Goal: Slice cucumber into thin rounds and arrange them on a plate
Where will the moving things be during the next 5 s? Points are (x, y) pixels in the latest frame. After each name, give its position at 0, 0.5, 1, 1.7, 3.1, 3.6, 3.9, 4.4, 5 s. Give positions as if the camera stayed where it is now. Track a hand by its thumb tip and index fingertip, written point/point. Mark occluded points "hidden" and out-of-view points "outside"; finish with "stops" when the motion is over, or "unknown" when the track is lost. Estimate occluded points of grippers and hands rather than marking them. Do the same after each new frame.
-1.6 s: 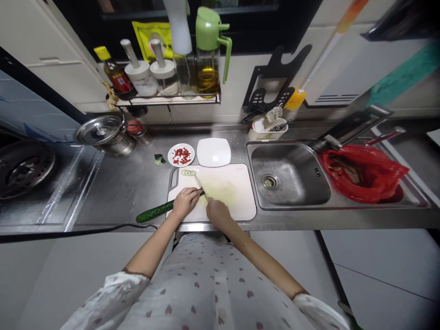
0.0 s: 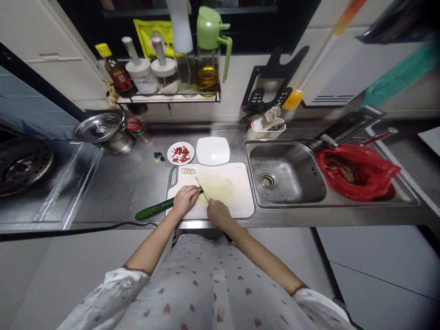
kitchen knife: (203, 192) (205, 193) (205, 194) (207, 198) (229, 195) (229, 195) (228, 194) (227, 194) (212, 192)
thin cucumber slice: hidden hidden hidden (205, 187) (196, 172) stops
left hand: (199, 193)/(202, 190) (199, 193)/(202, 190) (199, 192)/(202, 191) (199, 193)/(202, 190) (195, 172)/(193, 169) (194, 172)/(194, 170) (194, 172)/(197, 171) (192, 172)/(192, 167) (198, 190)/(200, 189)
right hand: (211, 207)/(210, 206) (212, 207)/(210, 207) (212, 207)/(210, 207) (216, 211)/(215, 211) (235, 208)/(233, 211) (235, 208)/(234, 210) (236, 207)/(234, 209) (234, 207)/(232, 209) (220, 205)/(219, 207)

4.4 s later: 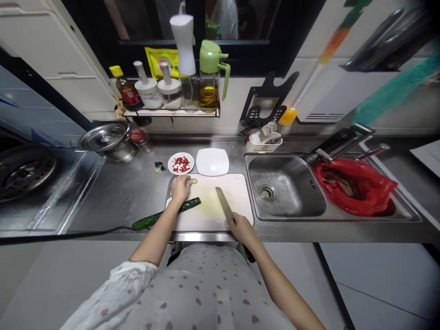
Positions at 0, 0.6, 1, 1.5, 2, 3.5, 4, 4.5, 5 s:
kitchen knife: (225, 205) (210, 203) (203, 204) stops
left hand: (190, 182)/(191, 178) (196, 200)/(198, 200) stops
right hand: (232, 219)/(230, 221) (217, 217)/(216, 219) (211, 217)/(210, 218) stops

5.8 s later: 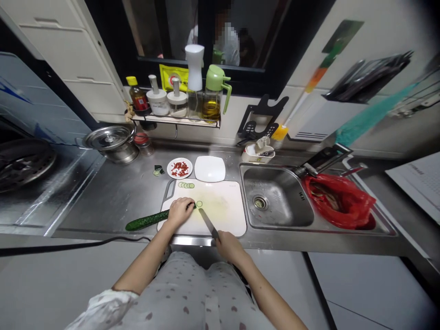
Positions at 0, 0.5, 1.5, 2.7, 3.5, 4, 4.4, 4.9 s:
kitchen knife: (209, 225) (221, 219) (222, 215) (218, 213) (201, 208) (199, 208) (198, 206) (196, 205)
thin cucumber slice: (199, 204) (200, 203) (195, 185) stops
left hand: (193, 204)/(195, 203) (200, 203)/(200, 202) (194, 183)/(193, 185) (179, 195)/(180, 194) (192, 206)/(195, 204) stops
right hand: (220, 239)/(217, 240) (228, 233)/(226, 236) (228, 229)/(225, 231) (225, 226)/(222, 229) (208, 221)/(207, 223) (206, 221)/(204, 222) (204, 219)/(203, 220) (203, 219)/(201, 218)

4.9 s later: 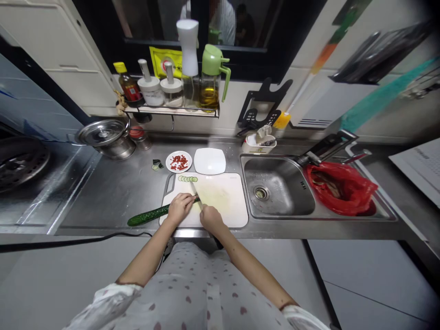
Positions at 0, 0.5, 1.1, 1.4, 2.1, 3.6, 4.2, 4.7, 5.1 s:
kitchen knife: (197, 198) (199, 202) (200, 203) (197, 199) (197, 200) (208, 215) (222, 207) stops
thin cucumber slice: hidden hidden hidden hidden hidden (198, 197) (199, 196) (199, 191) (196, 181)
left hand: (194, 200)/(196, 198) (193, 200)/(196, 198) (193, 200)/(196, 197) (193, 200)/(196, 198) (193, 199)/(196, 198) (193, 199)/(196, 197) (200, 197)/(198, 194) (200, 191)/(199, 192) (197, 181)/(195, 181)
right hand: (204, 211)/(203, 211) (206, 214)/(204, 214) (207, 216)/(205, 216) (204, 212)/(202, 211) (204, 213)/(202, 212) (219, 229)/(217, 230) (229, 220)/(227, 222) stops

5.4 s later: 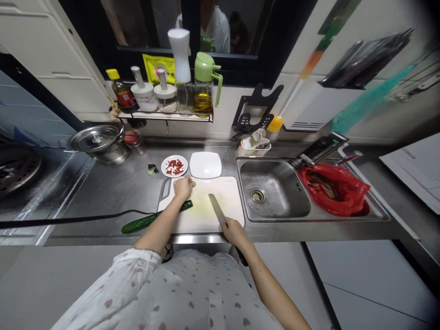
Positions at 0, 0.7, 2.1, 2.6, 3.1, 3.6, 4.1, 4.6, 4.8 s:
kitchen knife: (218, 211) (218, 211) (196, 207) (195, 205) (197, 209) (192, 202) (193, 203) (193, 205) (191, 201)
left hand: (193, 183)/(191, 182) (189, 183)/(189, 181) (189, 204)/(191, 202) stops
right hand: (225, 224)/(223, 225) (225, 223)/(222, 226) (203, 218)/(202, 219) (201, 218)/(200, 218) (203, 222)/(202, 223) (199, 217)/(198, 216) (198, 216)/(197, 214) (199, 218)/(198, 216) (197, 213)/(196, 212)

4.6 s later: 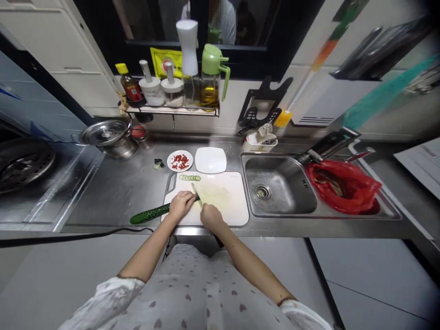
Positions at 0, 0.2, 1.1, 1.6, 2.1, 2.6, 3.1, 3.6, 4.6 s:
kitchen knife: (199, 199) (196, 194) (197, 195) (197, 195) (197, 196) (205, 211) (219, 203) (220, 200) (219, 199)
thin cucumber slice: hidden hidden hidden (200, 196) (200, 196) (200, 196) (200, 196) (201, 197) (200, 179)
left hand: (195, 198)/(196, 197) (195, 198)/(197, 197) (195, 198)/(196, 197) (195, 198)/(196, 197) (195, 198)/(196, 197) (194, 198)/(196, 197) (196, 197)/(196, 195) (201, 197)/(201, 196) (200, 176)/(198, 177)
right hand: (204, 211)/(203, 210) (203, 207)/(201, 205) (204, 208)/(202, 206) (203, 207)/(201, 206) (203, 208)/(201, 207) (213, 223)/(211, 223) (227, 217)/(226, 219) (226, 212)/(225, 213) (226, 212)/(224, 213)

